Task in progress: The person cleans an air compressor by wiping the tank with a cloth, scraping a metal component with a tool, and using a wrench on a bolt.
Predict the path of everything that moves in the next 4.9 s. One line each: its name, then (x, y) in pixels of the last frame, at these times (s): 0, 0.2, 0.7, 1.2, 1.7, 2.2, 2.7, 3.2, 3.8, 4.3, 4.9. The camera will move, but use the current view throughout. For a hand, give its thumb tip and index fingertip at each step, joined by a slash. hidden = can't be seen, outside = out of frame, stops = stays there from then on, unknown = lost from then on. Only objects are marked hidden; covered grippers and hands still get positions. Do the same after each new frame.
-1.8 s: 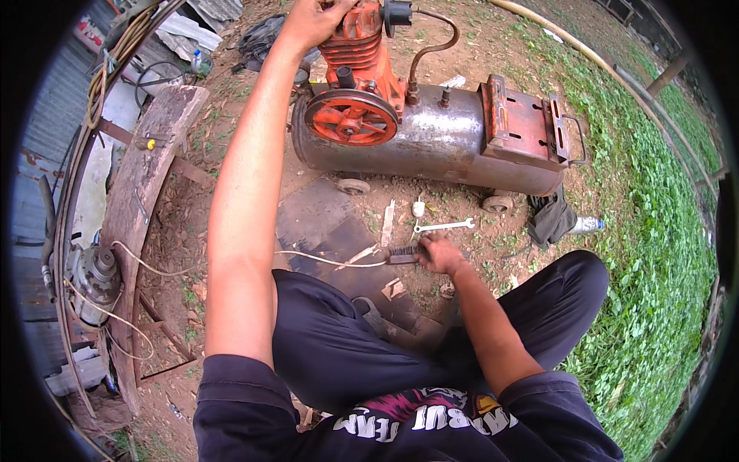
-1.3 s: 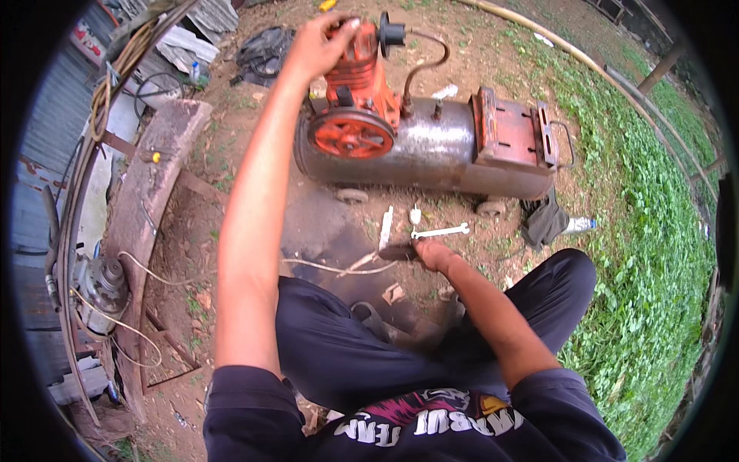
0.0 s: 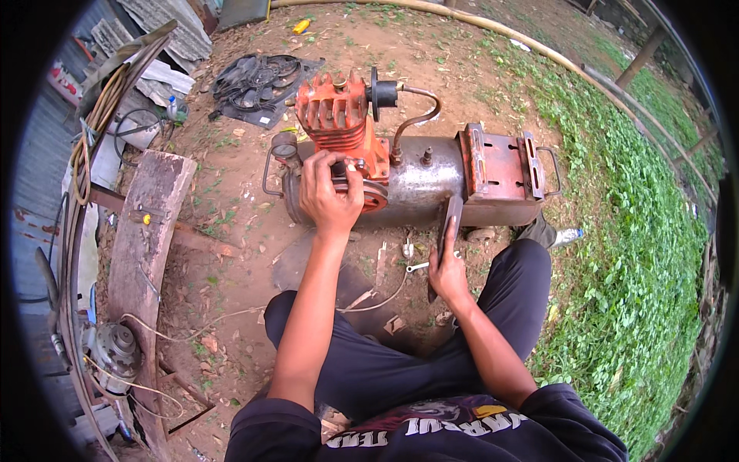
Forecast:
dark-handled wire brush: (446, 240) (447, 188) (446, 181) (446, 178) (435, 186) (447, 194) (451, 187) (397, 231) (461, 190) (449, 195) (412, 240)
left hand: (346, 165)/(338, 155) (339, 158)/(332, 151) (350, 159)/(336, 153) (349, 153)/(337, 151) (346, 157)/(338, 151) (342, 155)/(332, 148) (307, 139)/(327, 149) (303, 132)/(320, 146) (315, 130)/(320, 148) (318, 131)/(322, 148) (322, 130)/(326, 149)
right hand: (434, 245)/(459, 214) (436, 200)/(461, 168) (437, 184)/(463, 151) (440, 180)/(466, 148) (431, 184)/(454, 150) (437, 190)/(459, 156) (435, 188)/(463, 155) (388, 246)/(398, 207) (435, 195)/(464, 169) (426, 201)/(457, 171) (400, 240)/(416, 196)

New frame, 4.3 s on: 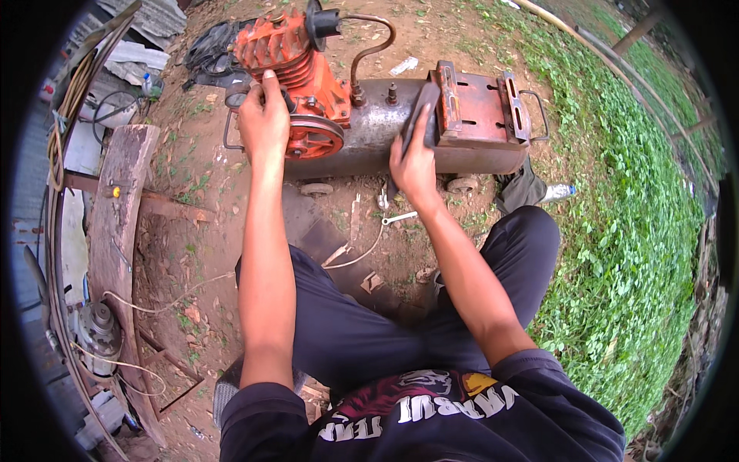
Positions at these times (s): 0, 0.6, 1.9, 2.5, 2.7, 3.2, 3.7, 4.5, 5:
silver combination wrench: (404, 216) (404, 216) (404, 216) (404, 216) (404, 216) (407, 217) (390, 203) (376, 219) (375, 223)
dark-handled wire brush: (413, 129) (369, 178) (406, 169) (366, 230) (371, 250) (394, 263) stops
left hand: (270, 74)/(279, 94) (274, 72)/(283, 94) (285, 78)/(282, 98) (288, 72)/(285, 90) (289, 72)/(284, 89) (290, 70)/(284, 91) (290, 70)/(283, 90) (289, 13)/(277, 11) (283, 19)/(273, 11)
right hand: (399, 146)/(432, 114) (370, 189)/(386, 140) (398, 185)/(426, 149) (385, 238)/(366, 210) (395, 251)/(376, 229) (407, 215)/(410, 216) (397, 202)/(401, 203) (365, 208)/(375, 208) (364, 211)/(376, 212)

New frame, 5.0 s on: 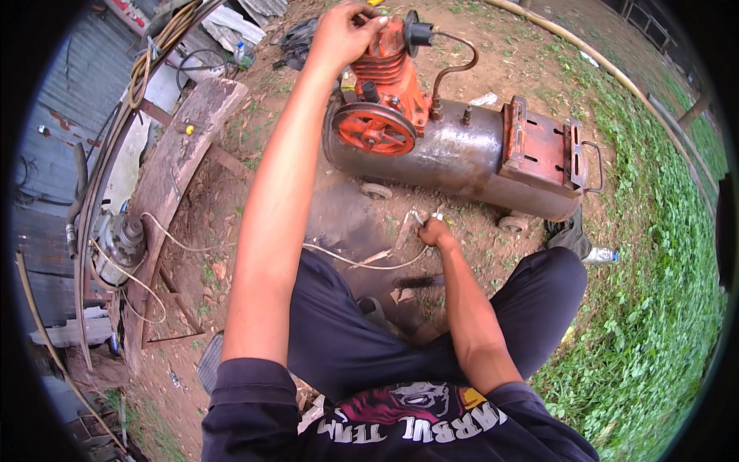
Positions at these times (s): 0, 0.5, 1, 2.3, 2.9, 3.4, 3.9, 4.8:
silver combination wrench: (423, 225) (369, 226) (424, 179) (473, 147) (475, 136) (482, 134) (484, 135) (476, 124)
left hand: (382, 22)/(373, 14) (367, 94)/(357, 70) (382, 148)/(375, 155) (380, 79)/(377, 66) (353, 92)/(336, 72) (370, 98)/(358, 91) (382, 101)/(362, 100) (380, 96)/(364, 101)
right hand: (414, 224)/(425, 229) (408, 212)/(414, 222) (451, 159)/(452, 170) (455, 168)/(445, 174) (466, 158)/(453, 167) (488, 154)/(486, 164) (493, 162)/(487, 161) (491, 157)/(490, 175)

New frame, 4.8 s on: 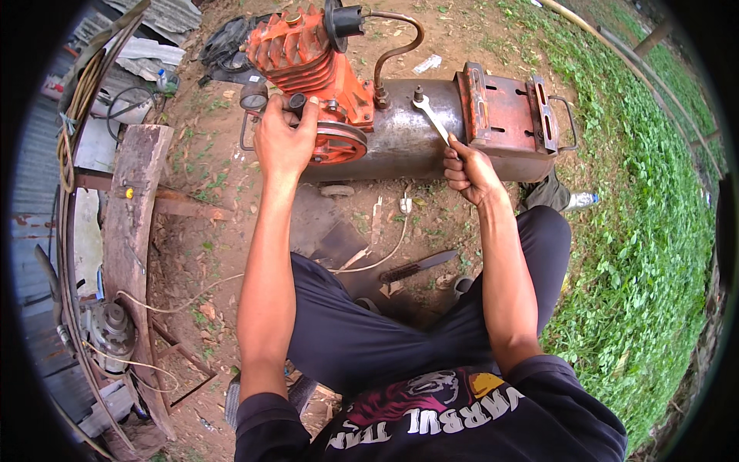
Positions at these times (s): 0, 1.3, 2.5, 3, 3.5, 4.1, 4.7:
silver combination wrench: (440, 128) (441, 130) (438, 129) (463, 120) (420, 138) (405, 137) (392, 135)
right hand: (452, 134)/(454, 155) (440, 143)/(458, 163) (446, 139)/(450, 161) (475, 137)/(459, 153) (426, 163)/(423, 164) (397, 153)/(398, 154) (387, 139)/(378, 139)

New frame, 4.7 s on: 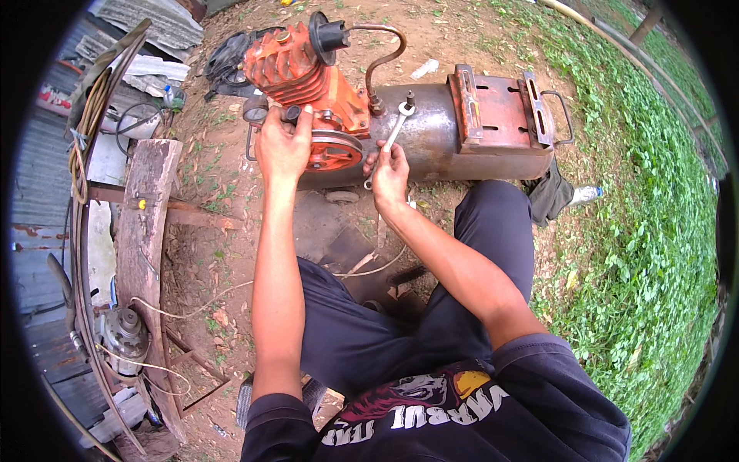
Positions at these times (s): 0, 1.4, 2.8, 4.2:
silver combination wrench: (390, 141) (415, 147) (413, 138) (412, 140)
left hand: (309, 109)/(294, 120) (311, 111)/(298, 125) (261, 120)/(273, 133) (291, 110)/(275, 118)
right hand: (386, 145)/(377, 145) (411, 128)/(404, 136) (392, 176)/(417, 169) (397, 186)/(414, 174)

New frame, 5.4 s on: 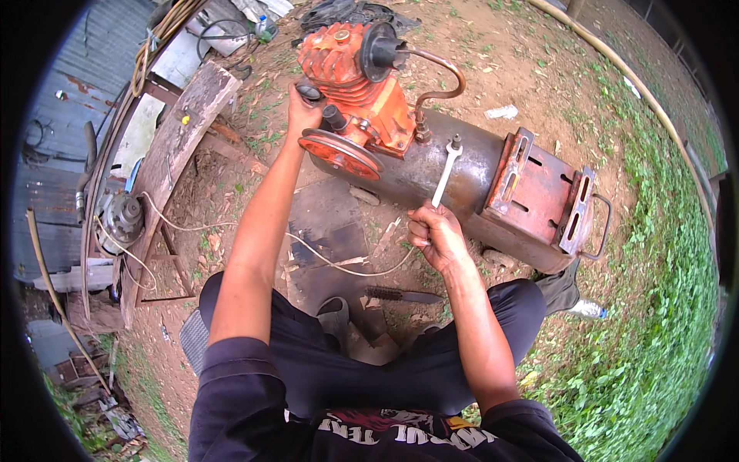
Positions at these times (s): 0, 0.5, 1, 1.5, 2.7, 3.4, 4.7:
silver combination wrench: (442, 181) (444, 183) (443, 184) (442, 187) (435, 243) (420, 269) (397, 288)
dark-handled wire brush: (404, 296) (404, 296) (404, 296) (404, 296) (404, 296) (404, 296) (446, 231)
left hand: (328, 95)/(306, 79) (324, 96)/(306, 81) (321, 98)/(297, 75) (323, 99)/(305, 82) (360, 113)/(352, 100) (363, 106)/(353, 95) (365, 112)/(351, 112)
right hand: (411, 214)/(432, 215) (410, 213)/(432, 216) (412, 228)/(435, 220) (418, 209)/(432, 217) (431, 251)/(442, 245) (427, 288)/(427, 279) (440, 250)/(473, 226)

